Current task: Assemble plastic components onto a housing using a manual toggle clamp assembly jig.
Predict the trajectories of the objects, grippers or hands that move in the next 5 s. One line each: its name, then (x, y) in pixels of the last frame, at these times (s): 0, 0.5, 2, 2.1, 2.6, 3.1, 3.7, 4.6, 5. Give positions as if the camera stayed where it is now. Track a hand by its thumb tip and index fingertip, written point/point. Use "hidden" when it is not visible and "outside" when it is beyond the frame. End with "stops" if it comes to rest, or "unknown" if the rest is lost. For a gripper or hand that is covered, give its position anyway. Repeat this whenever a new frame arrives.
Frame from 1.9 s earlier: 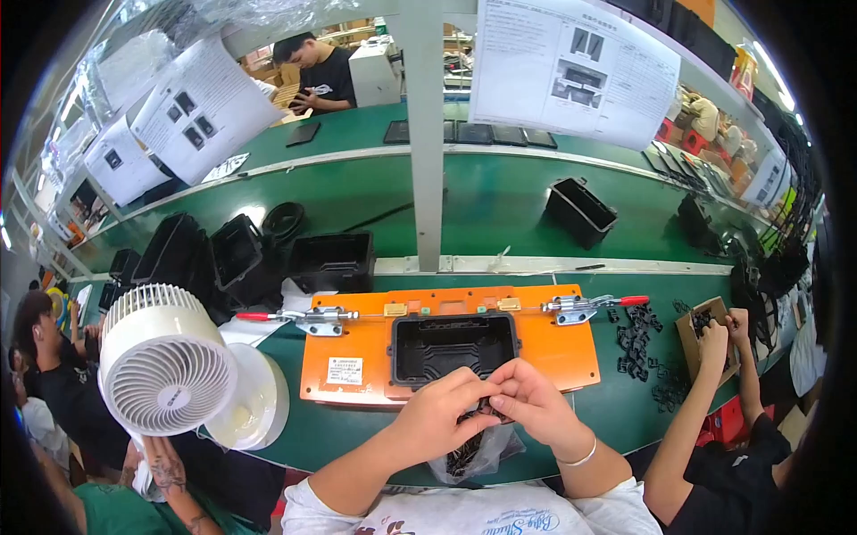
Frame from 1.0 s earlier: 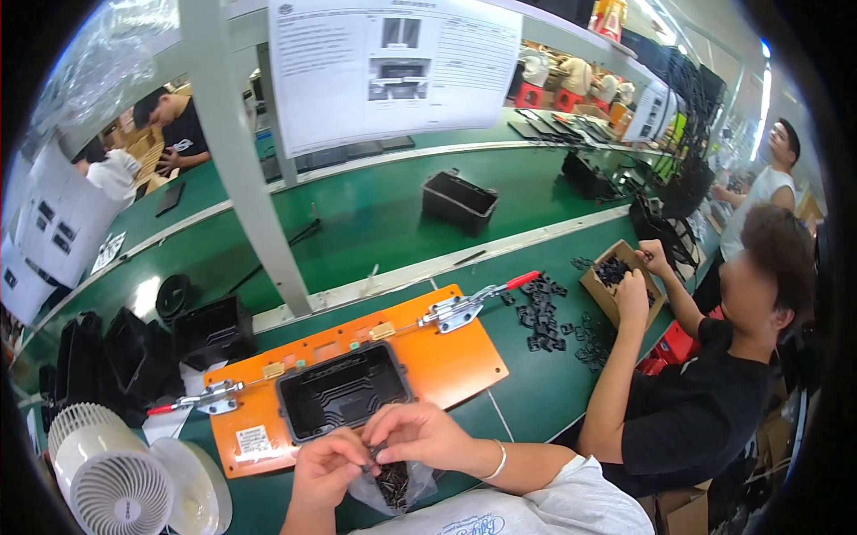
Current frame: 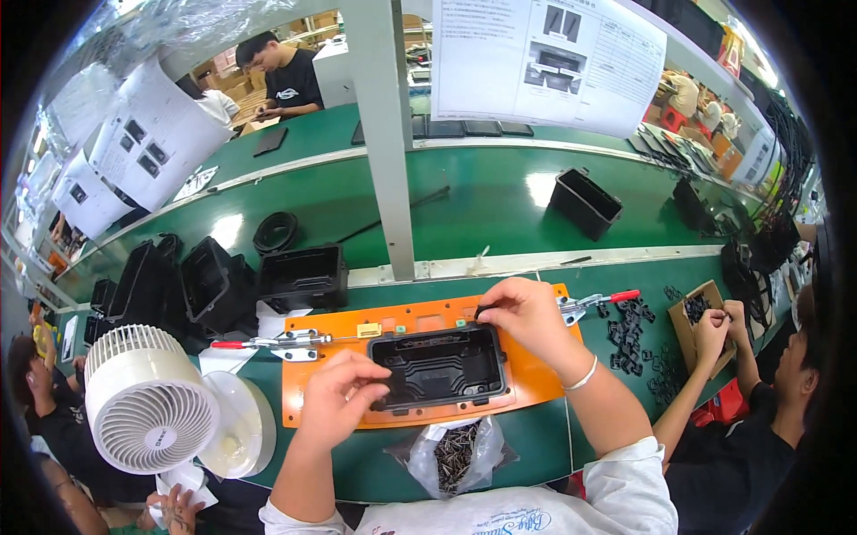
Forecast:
small black latch clip: (380, 397) (388, 328) stops
left hand: (382, 389)/(386, 373) (377, 332)/(383, 322) (423, 405)/(425, 393) (468, 477)/(477, 453) (478, 512)/(489, 500) (474, 519)/(488, 512) (482, 521)/(496, 517) (485, 479)/(491, 476) (506, 510)/(508, 508)
right hand: (484, 313)/(484, 302) (473, 313)/(474, 303) (569, 502)/(584, 488) outside/(567, 518) outside outside outside (549, 494)/(548, 501) (571, 510)/(567, 518)

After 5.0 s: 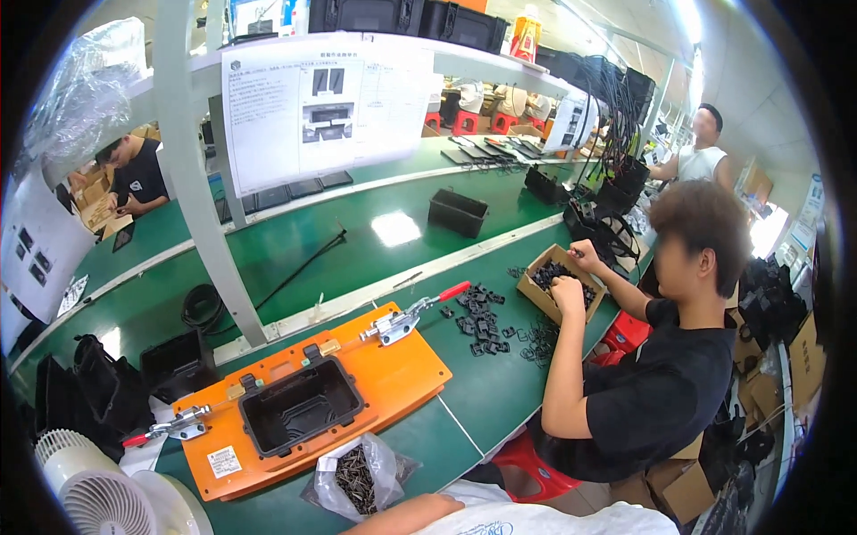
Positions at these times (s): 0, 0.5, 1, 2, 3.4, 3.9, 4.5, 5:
left hand: (447, 512)/(449, 510) (432, 521)/(441, 514) (357, 512)/(361, 499) (308, 421)/(296, 403) (361, 494)/(361, 488) (262, 436)/(259, 430) (243, 399)/(241, 390) (342, 365)/(323, 326)
right hand: (531, 489)/(532, 498) (486, 374)/(502, 350) (508, 328)/(508, 319) (469, 293)/(472, 289) (381, 478)/(380, 472) (385, 487)/(385, 483) (355, 345)/(354, 341) (468, 274)/(482, 275)

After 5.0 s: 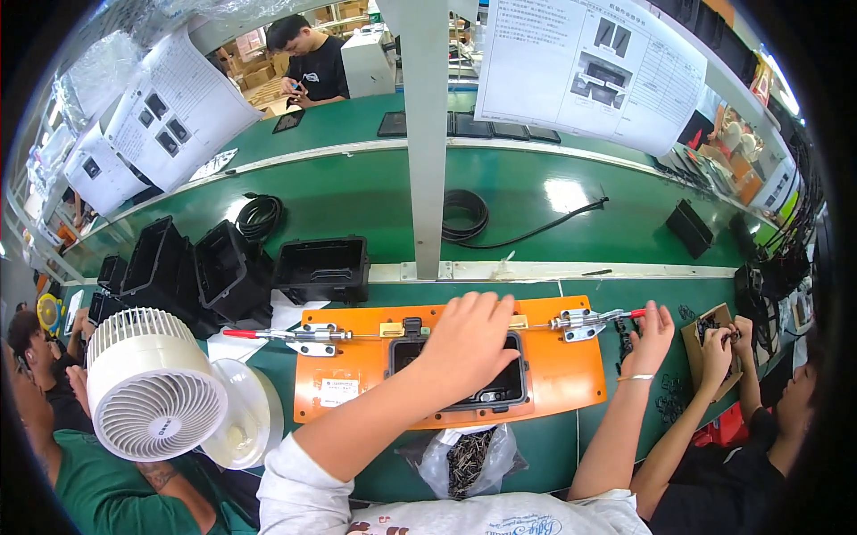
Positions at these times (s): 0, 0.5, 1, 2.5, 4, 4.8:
red-handled toggle clamp: (291, 336) (291, 336) (291, 336) (304, 335) (293, 335) (322, 334)
left hand: (510, 346)/(512, 301) (508, 335)/(502, 303) (492, 342)/(493, 300) (237, 320)/(243, 319) (210, 289)/(222, 302) (301, 297)/(295, 311)
right hand: (650, 300)/(657, 305) (679, 244)/(667, 277) (679, 265)/(673, 291) (419, 326)/(417, 295) (418, 337)/(417, 311) (415, 332)/(420, 318)

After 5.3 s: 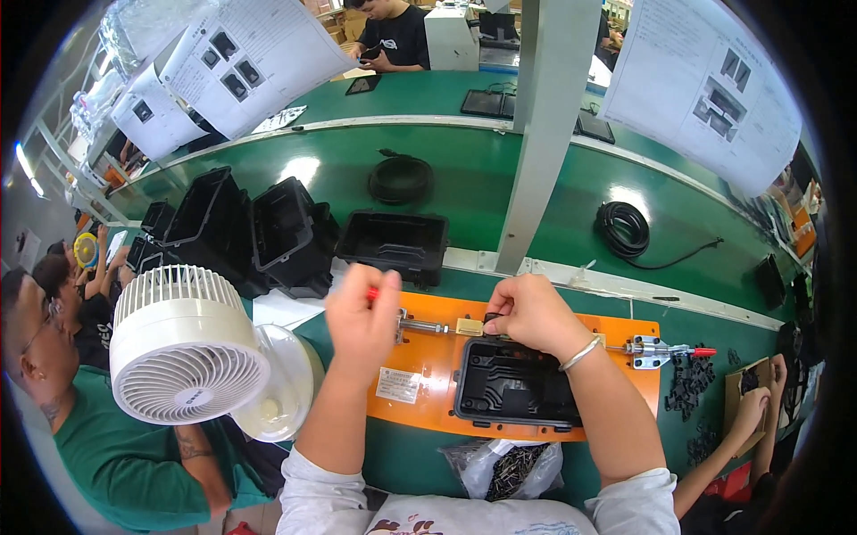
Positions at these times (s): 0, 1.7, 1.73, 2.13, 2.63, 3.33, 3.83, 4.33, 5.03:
black plastic housing: (517, 384) (517, 384) (517, 384) (517, 384) (519, 378) (642, 245) (673, 261) stops
red-handled toggle clamp: (402, 318) (420, 317) (419, 317) (362, 312) stops
left hand: (395, 276)/(384, 297) (431, 298)/(418, 311) (431, 299)/(418, 311) (279, 257)/(276, 254) (458, 364)/(429, 358) (437, 371)/(427, 371) (428, 369)/(421, 357) (443, 375)/(434, 357) (436, 360)/(429, 347)
right hand: (488, 330)/(498, 315) (491, 327)/(499, 321) (489, 328)/(498, 321) (494, 320)/(505, 306) (562, 373)/(580, 359) (679, 246)/(680, 242) (631, 399)/(652, 372) (565, 412)/(587, 390) (555, 403)/(585, 381)

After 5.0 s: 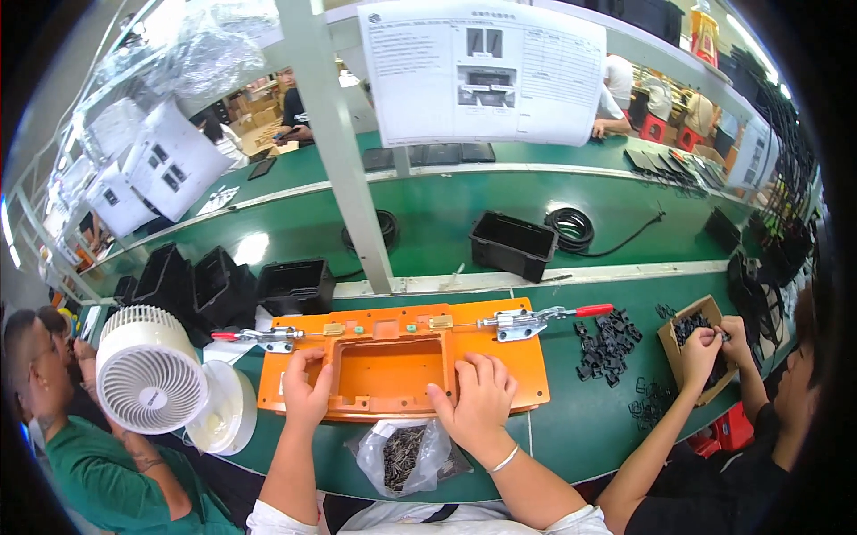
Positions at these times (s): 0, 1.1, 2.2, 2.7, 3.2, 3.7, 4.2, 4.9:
black plastic housing: (222, 288) (212, 278) (393, 375) (390, 370) stops
small black latch clip: hidden hidden hidden hidden hidden hidden (418, 385) (370, 402)
small black latch clip: hidden hidden hidden hidden hidden hidden (463, 384) (422, 381)
left hand: (328, 367)/(321, 357) (230, 285)/(221, 290) (354, 426)/(343, 400) (356, 427)/(345, 376) (365, 416)/(344, 366) (349, 397)/(334, 365) (410, 417)/(429, 424) (372, 413)/(380, 408)
right hand: (432, 388)/(459, 365) (450, 399)/(459, 365) (427, 429)/(448, 398) (412, 432)/(428, 383) (589, 366)/(613, 354) (621, 352)/(624, 344) (444, 388)/(434, 367) (441, 369)/(398, 367)

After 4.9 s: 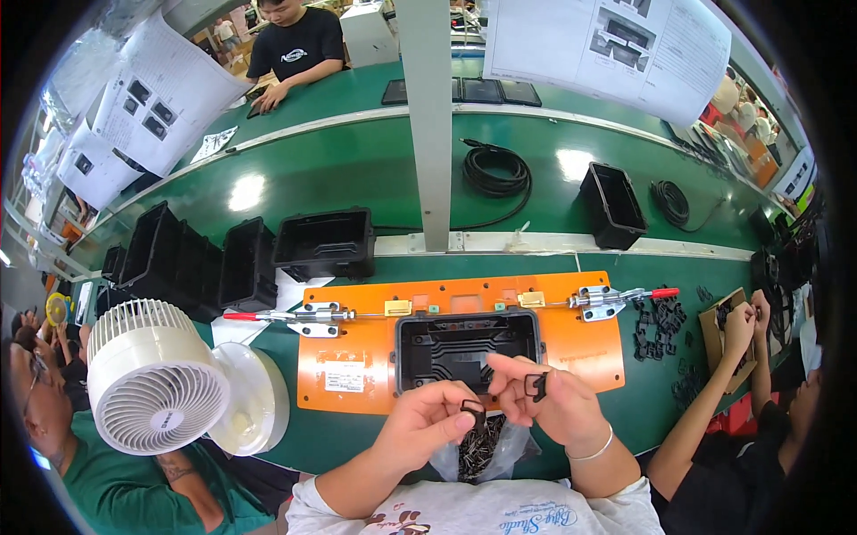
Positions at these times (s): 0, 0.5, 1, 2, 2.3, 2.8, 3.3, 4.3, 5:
small black latch clip: (473, 413) (469, 439) (381, 342) (420, 303) stops
small black latch clip: (536, 385) (501, 419) (515, 300) stops
left hand: (466, 419)/(472, 411) (471, 447)/(473, 438) (382, 351)/(377, 322) (423, 304)/(415, 302) (420, 298)/(419, 280) (467, 463)/(470, 445) (452, 404)/(466, 403) (401, 315)/(403, 306) (388, 325)/(408, 308)
right hand: (555, 370)/(491, 360) (499, 424)/(507, 406) (514, 300)/(513, 291) (523, 342)/(536, 307) (477, 456)/(481, 450) (480, 455)/(477, 449) (496, 402)/(494, 393) (534, 312)/(532, 304) (545, 301)/(546, 293)

